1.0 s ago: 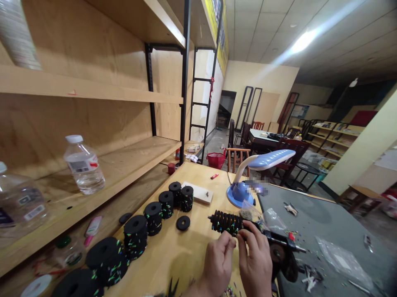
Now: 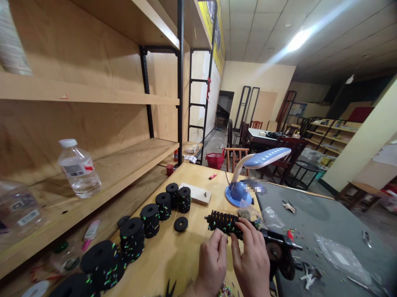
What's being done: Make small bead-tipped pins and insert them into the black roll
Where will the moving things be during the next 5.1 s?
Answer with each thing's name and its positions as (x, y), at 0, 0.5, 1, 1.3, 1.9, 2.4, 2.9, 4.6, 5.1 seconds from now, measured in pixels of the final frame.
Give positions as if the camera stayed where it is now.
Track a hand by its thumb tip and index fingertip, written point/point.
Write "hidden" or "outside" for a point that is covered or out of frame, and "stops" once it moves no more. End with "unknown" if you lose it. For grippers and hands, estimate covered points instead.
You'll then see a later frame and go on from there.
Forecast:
black ribbed roll on the winder spindle: (225, 222) (224, 222) (228, 225) (227, 224) (231, 227) stops
left hand: (224, 236)/(225, 250) (223, 237)/(225, 250) (211, 241)/(215, 253) (201, 239)/(206, 238) (216, 218)/(225, 211) (211, 226)/(213, 233) (221, 230)/(216, 242) unknown
right hand: (234, 234)/(236, 224) (234, 230)/(235, 223) (245, 220)/(248, 208) (242, 227)/(242, 217) (242, 242)/(244, 224) (243, 246)/(245, 228) (245, 274)/(238, 260) unknown

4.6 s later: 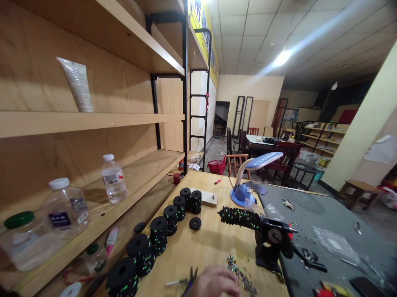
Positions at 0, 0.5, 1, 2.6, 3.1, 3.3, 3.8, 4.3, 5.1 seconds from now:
small bundle of metal pins: (209, 273) (209, 273) (209, 273) (209, 272) (213, 269) outside outside outside outside

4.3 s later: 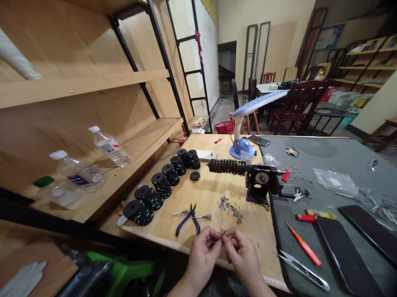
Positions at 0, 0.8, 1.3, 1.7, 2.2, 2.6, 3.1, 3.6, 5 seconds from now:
small bundle of metal pins: (221, 236) (225, 239) (219, 239) (214, 238) (216, 240) (221, 241) (224, 244) (225, 245) hidden
left hand: (224, 237)/(221, 241) (226, 238)/(223, 236) (221, 235)/(220, 237) (218, 236)/(219, 236) (219, 239)/(221, 240) (222, 242)/(226, 246) (228, 246)/(230, 248) (229, 244)/(230, 248) (226, 238)/(226, 240)
right hand: (223, 235)/(223, 241) (227, 233)/(228, 240) (225, 238)/(227, 249) (223, 241)/(225, 254) (224, 238)/(227, 251) (228, 236)/(227, 243) (233, 234)/(233, 242) (234, 237)/(233, 245) (236, 243)/(237, 252)

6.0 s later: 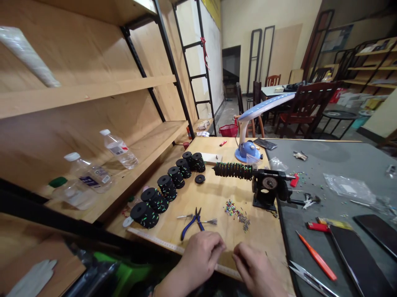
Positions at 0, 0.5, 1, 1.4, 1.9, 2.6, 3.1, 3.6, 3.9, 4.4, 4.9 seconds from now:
pin bundle with white wrapped end: (185, 216) (187, 216) (189, 215) (183, 214) (222, 265) (226, 270) (227, 269) (226, 266) (225, 270) (225, 274) (227, 271)
left hand: (220, 242)/(221, 250) (206, 202)/(212, 193) (186, 217)/(193, 214) (186, 215)/(188, 215) (226, 253)/(221, 258) (230, 258)/(226, 262) (231, 259)/(226, 263) (230, 258)/(226, 262) (232, 260)/(227, 266) (236, 267)/(229, 270) (233, 259)/(228, 264)
right hand: (235, 255)/(235, 266) (240, 247)/(243, 257) (240, 246)/(241, 256) (237, 249)/(237, 258) (227, 251)/(229, 262) (230, 252)/(229, 259) (230, 253)/(230, 261) (233, 253)/(232, 264) (238, 251)/(237, 258) (229, 257)/(231, 263) (234, 253)/(234, 263)

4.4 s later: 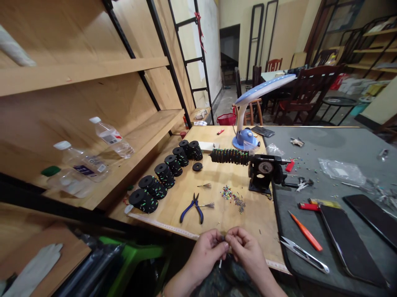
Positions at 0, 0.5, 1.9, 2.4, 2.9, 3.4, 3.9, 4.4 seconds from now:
pin bundle with white wrapped end: (221, 249) (223, 247) (221, 244) (221, 244) (221, 245) (220, 245) (221, 244) (222, 240)
left hand: (231, 242)/(225, 245) (229, 236)/(225, 241) (227, 234)/(223, 240) (227, 235)/(223, 241) (228, 236)/(224, 242) (227, 235)/(222, 241) (227, 236)/(222, 242) (229, 239)/(224, 246)
right hand: (225, 234)/(227, 240) (229, 231)/(230, 240) (227, 235)/(231, 247) (226, 235)/(231, 245) (229, 234)/(231, 244) (226, 235)/(230, 247) (226, 234)/(231, 246) (228, 233)/(229, 241)

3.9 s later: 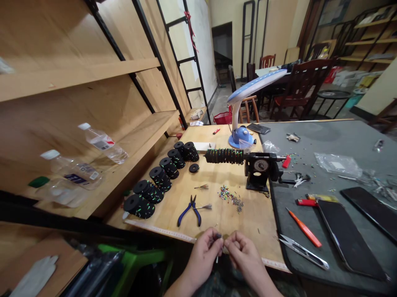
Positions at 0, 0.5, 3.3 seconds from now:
pin bundle with white wrapped end: (218, 247) (220, 242) (203, 212)
left hand: (225, 237)/(220, 244) (226, 241)/(222, 248) (204, 213)/(209, 215)

